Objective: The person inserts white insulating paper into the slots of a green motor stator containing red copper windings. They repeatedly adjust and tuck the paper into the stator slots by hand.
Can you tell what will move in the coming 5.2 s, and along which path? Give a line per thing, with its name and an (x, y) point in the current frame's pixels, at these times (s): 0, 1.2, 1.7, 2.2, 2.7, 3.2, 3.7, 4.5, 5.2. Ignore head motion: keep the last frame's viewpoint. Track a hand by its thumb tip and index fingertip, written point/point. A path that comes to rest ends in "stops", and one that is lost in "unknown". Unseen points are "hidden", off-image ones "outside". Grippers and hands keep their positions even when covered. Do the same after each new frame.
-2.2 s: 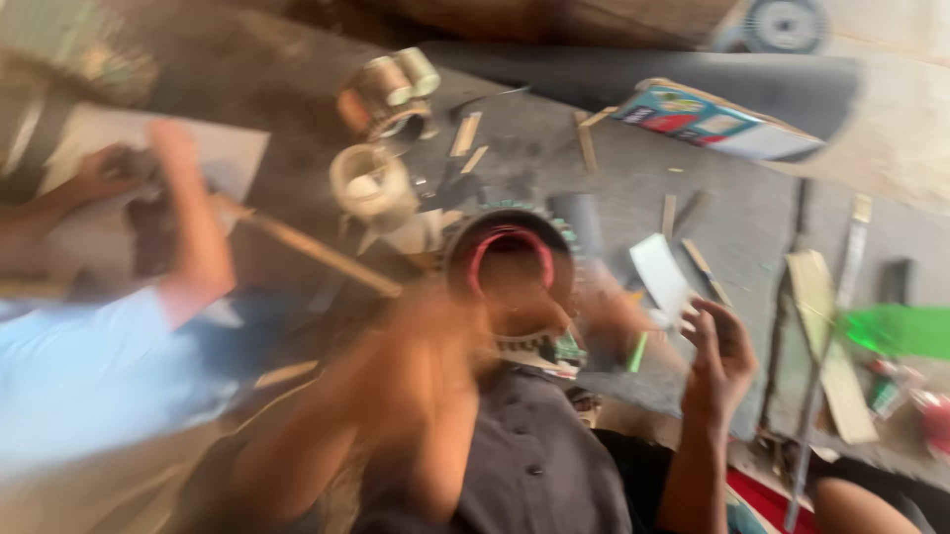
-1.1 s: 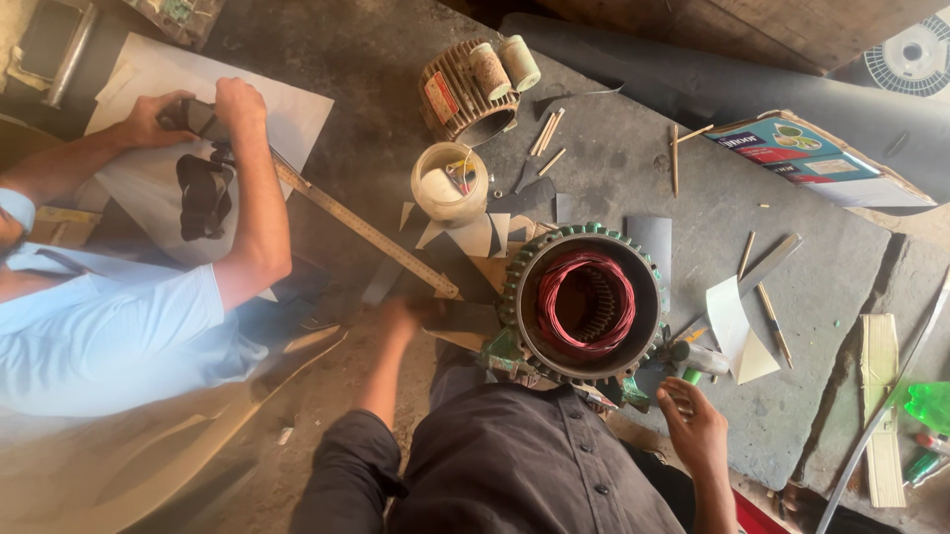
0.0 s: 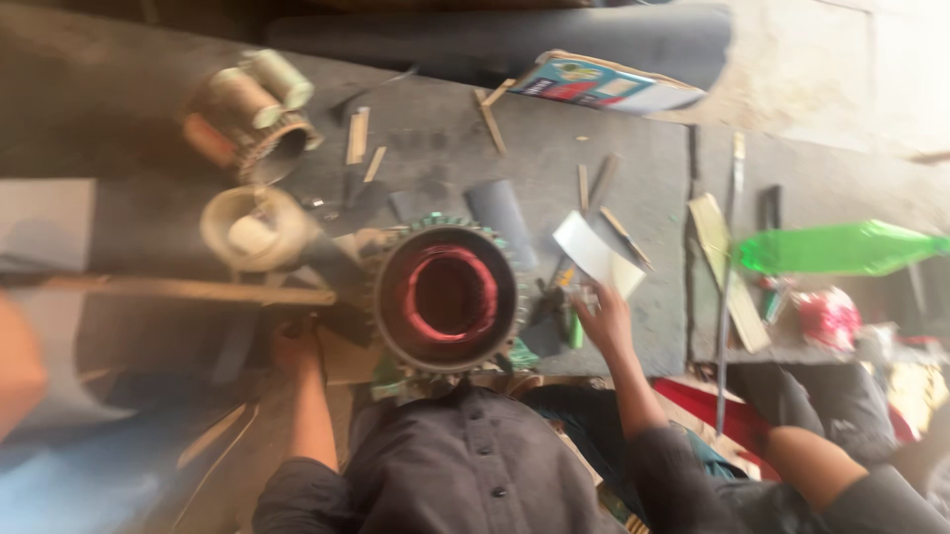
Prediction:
white insulating paper sheet: (597, 255) (532, 381) (485, 394) (490, 398) (493, 389) (494, 384) (491, 385) (485, 371) (499, 363)
left hand: (307, 284)/(279, 301) (500, 382)/(510, 387) (409, 373)/(428, 363) (354, 338)/(382, 338) (330, 314)/(355, 310) (317, 309)/(339, 302) (319, 304)/(339, 300) (319, 301)/(335, 294) (305, 299)/(320, 293)
right hand: (564, 287)/(577, 270) (542, 330)/(548, 328) (498, 334)/(498, 363) (487, 320)/(484, 348) (490, 315)/(495, 347) (489, 309)/(495, 341) (488, 307)/(494, 337) (479, 294)/(494, 318) (479, 270)/(492, 283)

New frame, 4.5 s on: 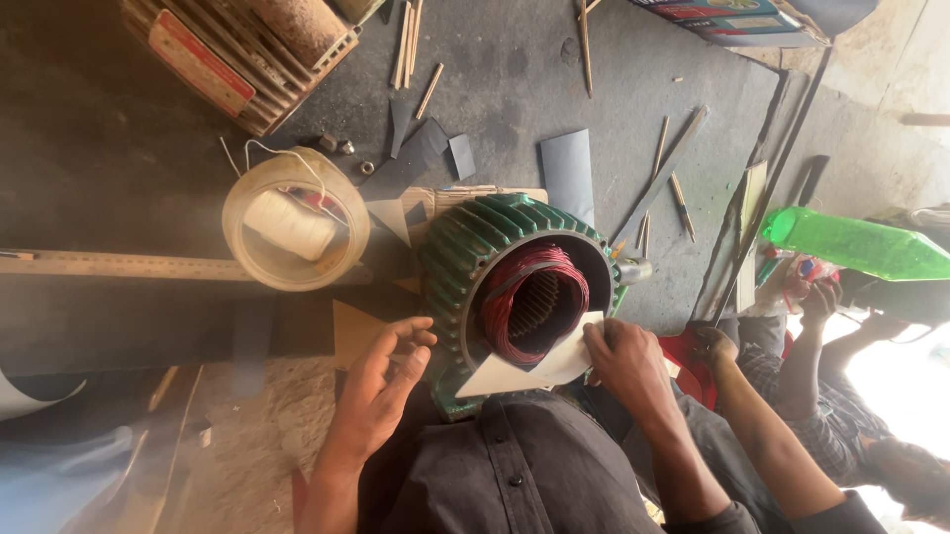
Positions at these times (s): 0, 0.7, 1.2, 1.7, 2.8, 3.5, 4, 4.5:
white insulating paper sheet: (542, 366) (558, 366) (557, 371) (583, 367) (578, 365) (593, 360) (591, 370) (600, 379)
left hand: (425, 351)/(428, 324) (416, 357)/(418, 332) (619, 280)/(634, 273) (608, 286)/(599, 288) (607, 292)/(601, 296) (586, 299)/(579, 285) (587, 307)/(555, 298) (566, 326)/(569, 300)
right hand: (588, 325)/(592, 345) (592, 296)/(597, 306) (594, 334)/(590, 337) (606, 315)/(598, 316) (601, 314)/(606, 319) (617, 307)/(611, 311) (618, 319)/(603, 294) (613, 319)/(584, 299)

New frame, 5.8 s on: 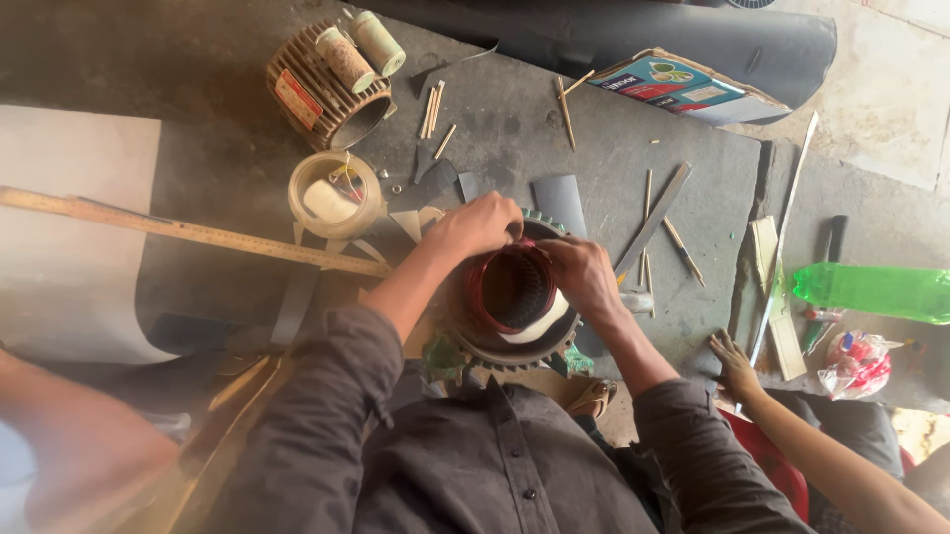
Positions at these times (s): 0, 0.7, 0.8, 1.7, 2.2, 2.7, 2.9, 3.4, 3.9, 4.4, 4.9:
white insulating paper sheet: (543, 319) (547, 302) (548, 300) (553, 296) (553, 298) (550, 290) (554, 287) (552, 298) (541, 321) (538, 321) (545, 312)
left hand: (516, 241)/(524, 229) (496, 248)/(483, 204) (495, 250)/(481, 208) (496, 252)/(482, 207) (505, 245)/(483, 211) (505, 241)/(483, 207) (526, 252)/(528, 216) (521, 254)/(536, 249) (536, 250)/(540, 251) (526, 245)/(530, 232) (543, 253)/(560, 250)
right hand: (538, 253)/(533, 239) (563, 253)/(556, 242) (565, 252)/(558, 242) (551, 240)/(541, 236) (548, 245)/(541, 235) (555, 246)/(543, 236) (558, 256)/(572, 209) (566, 271)/(552, 255) (564, 285)/(557, 284) (565, 278)/(553, 261) (558, 275)/(564, 263)

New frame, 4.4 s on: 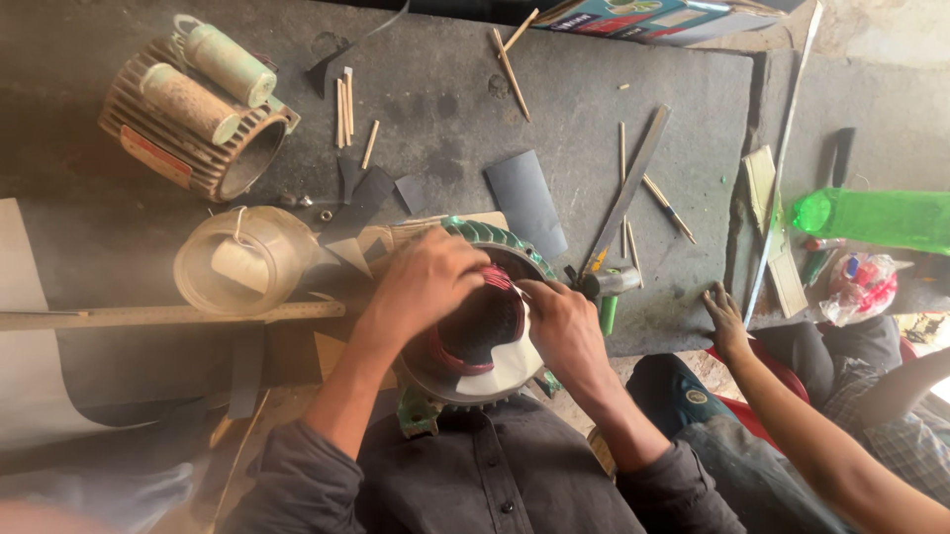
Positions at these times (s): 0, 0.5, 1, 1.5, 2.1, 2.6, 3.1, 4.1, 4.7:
white insulating paper sheet: (508, 360) (515, 345) (486, 354) (488, 353) (492, 349) (515, 352) (511, 350) (501, 343) (506, 332)
left hand: (479, 276)/(483, 257) (503, 276)/(523, 268) (494, 267)/(491, 272) (484, 275)/(479, 278) (442, 296)/(440, 279) (432, 305)/(433, 293) (444, 267)/(459, 254) (435, 285)/(431, 280) (472, 285)/(465, 282)
right hand: (534, 299)/(518, 278) (525, 298)/(531, 279) (512, 285)/(515, 288) (507, 290)/(508, 289) (493, 275)/(492, 268) (502, 286)/(490, 278) (484, 290)/(462, 275) (512, 294)/(514, 292) (519, 306)/(526, 306)

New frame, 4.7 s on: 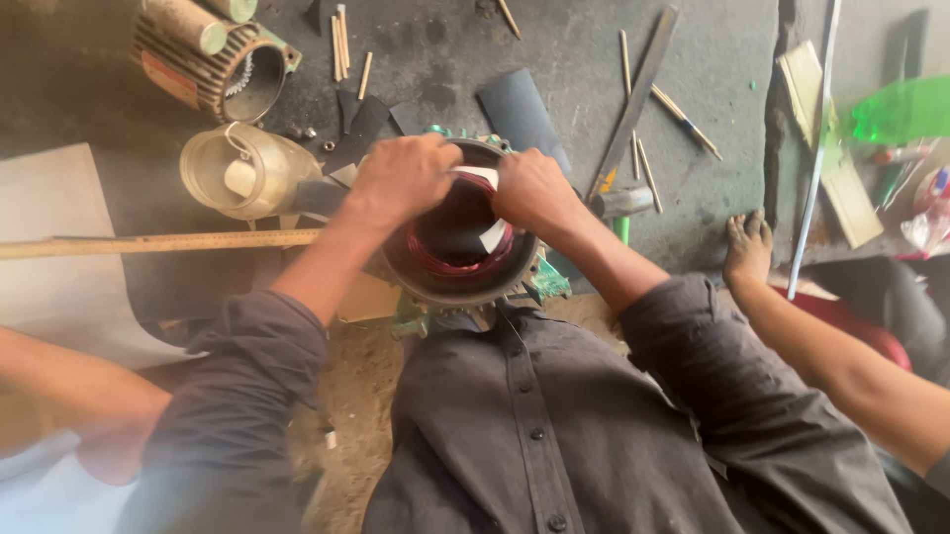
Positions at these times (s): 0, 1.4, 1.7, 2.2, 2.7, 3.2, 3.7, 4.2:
white insulating paper sheet: (490, 220) (519, 250) (521, 237) (507, 218) (483, 185) (485, 193) stops
black paper strip: (357, 251) (357, 251) (357, 251) (357, 251) (357, 251) (357, 251) (371, 257) (344, 293)
left hand: (448, 167)/(443, 166) (544, 185)/(546, 185) (527, 166)/(528, 169) (489, 156)/(490, 160) (448, 166)/(443, 178) (315, 311)/(317, 320) (50, 351)/(51, 351) outside
right hand: (505, 197)/(513, 198) (515, 213)/(528, 207) (522, 214)/(541, 226) (509, 197)/(533, 195) (503, 191)/(509, 209) (439, 272)/(436, 256) (286, 296)/(326, 232) (278, 315)/(270, 286)

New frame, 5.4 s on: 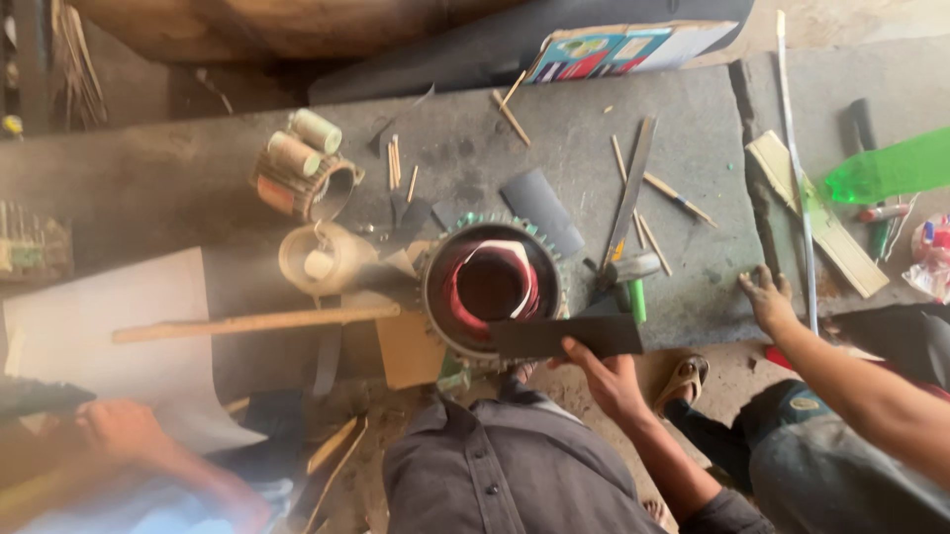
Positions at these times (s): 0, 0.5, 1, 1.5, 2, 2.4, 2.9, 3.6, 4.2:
black paper strip: (566, 337) (517, 346) (541, 229) (536, 250) (515, 242) (500, 246) (510, 248) (530, 287) (520, 293)
left hand: (202, 443)/(165, 450) (463, 344)/(473, 324) (525, 228)/(533, 209) (511, 243)/(517, 237) (492, 234)/(500, 231) (471, 257)/(475, 244) (475, 255)/(473, 248) (477, 256)/(471, 253) (483, 270)/(481, 256)
right hand: (567, 346)/(560, 338) (529, 360)/(522, 345) (546, 260)/(551, 237) (531, 273)/(532, 269) (503, 237)/(493, 225) (489, 245)/(474, 237) (505, 242)/(488, 247) (520, 253)/(500, 253) (514, 261)/(496, 247)

